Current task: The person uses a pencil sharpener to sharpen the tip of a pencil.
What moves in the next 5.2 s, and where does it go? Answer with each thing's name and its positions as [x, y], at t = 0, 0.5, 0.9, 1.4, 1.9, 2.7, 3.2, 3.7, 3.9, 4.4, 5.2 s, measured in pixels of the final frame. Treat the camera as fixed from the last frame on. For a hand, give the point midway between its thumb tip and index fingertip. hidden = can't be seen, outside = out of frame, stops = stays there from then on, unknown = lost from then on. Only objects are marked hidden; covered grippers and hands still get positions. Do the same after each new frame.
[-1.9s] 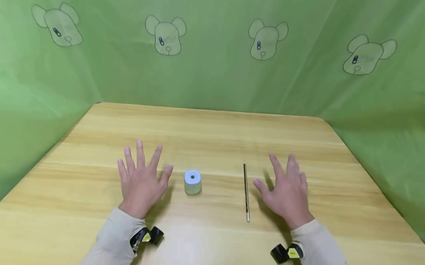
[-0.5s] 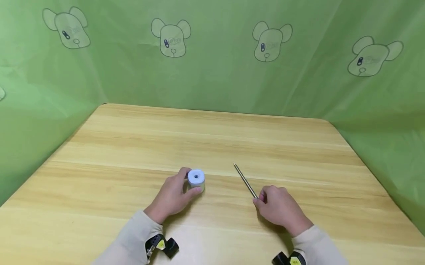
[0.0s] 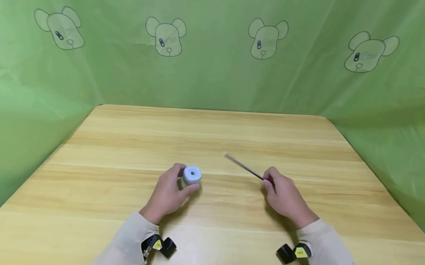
green pencil sharpener with blue lid: [191, 177] [186, 174] [191, 180] [196, 183] [193, 183] [197, 183] [191, 181] [194, 182] [202, 188] [195, 182] [194, 179]
black striped pencil: [251, 172] [244, 176] [234, 182] [234, 183] [230, 186] [235, 182] [229, 185] [232, 189] [238, 191] [233, 187] [231, 181]
left hand: [204, 177] [201, 174] [207, 180] [215, 182] [213, 180] [214, 181] [209, 178] [214, 184] [218, 187] [213, 181] [212, 177]
right hand: [273, 179] [268, 180] [261, 183] [257, 182] [255, 187] [254, 181] [255, 189] [260, 190] [266, 186] [267, 190] [253, 184]

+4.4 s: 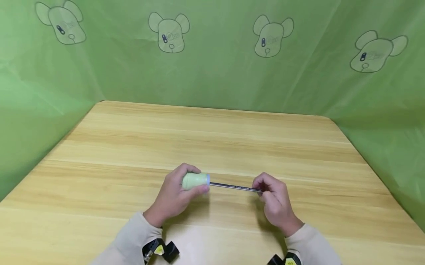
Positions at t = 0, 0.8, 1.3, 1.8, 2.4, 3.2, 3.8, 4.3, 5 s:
black striped pencil: [234, 187] [232, 181] [233, 183] [236, 178] [233, 188] [238, 182] [235, 192] [239, 180] [241, 183]
left hand: [214, 180] [213, 176] [212, 176] [212, 172] [212, 177] [215, 178] [217, 183] [217, 178] [220, 182]
right hand: [268, 191] [255, 184] [252, 186] [255, 179] [248, 191] [251, 182] [246, 197] [250, 177] [246, 183]

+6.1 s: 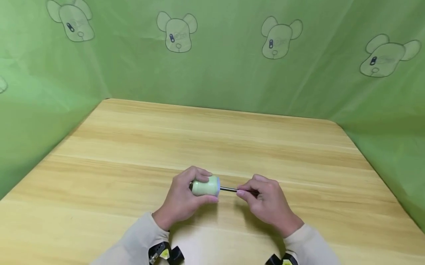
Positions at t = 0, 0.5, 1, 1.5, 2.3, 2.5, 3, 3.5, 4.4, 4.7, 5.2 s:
left hand: [223, 190] [224, 187] [223, 189] [224, 186] [224, 185] [224, 185] [223, 187] [223, 185] [220, 184] [223, 189] [222, 181]

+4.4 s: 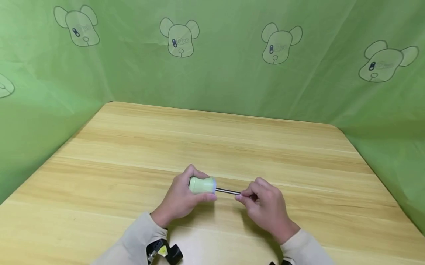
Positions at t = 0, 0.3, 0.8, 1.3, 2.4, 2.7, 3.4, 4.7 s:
black striped pencil: [240, 194] [242, 201] [242, 187] [241, 191] [244, 190] [244, 186] [246, 191] [246, 189]
right hand: [248, 195] [250, 201] [252, 189] [253, 193] [251, 190] [250, 185] [248, 191] [248, 187]

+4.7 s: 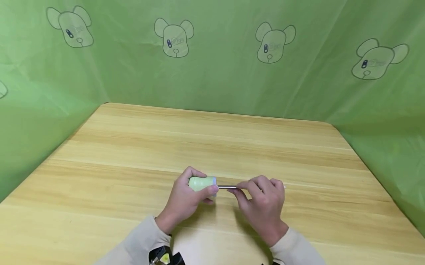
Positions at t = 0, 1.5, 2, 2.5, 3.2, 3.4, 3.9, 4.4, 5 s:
green pencil sharpener with blue lid: [203, 184] [203, 185] [200, 183] [195, 181] stops
black striped pencil: [242, 187] [242, 188] [240, 186] [235, 190] [234, 188] [234, 189] [237, 181] [234, 189] [236, 187]
left hand: [222, 182] [223, 184] [220, 183] [214, 177] [215, 180] stops
right hand: [244, 185] [246, 186] [251, 187] [250, 194] [252, 195] [251, 193] [252, 182] [253, 192] [251, 190]

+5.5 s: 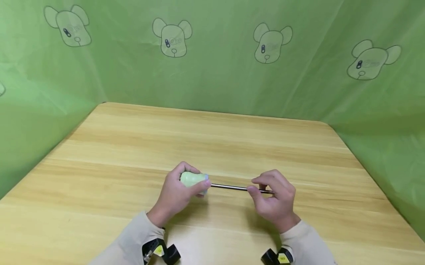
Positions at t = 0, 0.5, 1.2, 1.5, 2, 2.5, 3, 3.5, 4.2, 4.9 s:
green pencil sharpener with blue lid: [195, 180] [193, 179] [195, 181] [197, 184] [198, 182] [199, 184] [201, 185] [204, 185] [203, 187] [200, 184]
left hand: [215, 178] [214, 176] [215, 178] [218, 182] [220, 180] [220, 181] [221, 184] [224, 185] [222, 184] [221, 181]
right hand: [260, 184] [247, 184] [244, 187] [242, 195] [245, 183] [245, 186] [241, 193] [243, 189] [240, 193] [240, 189]

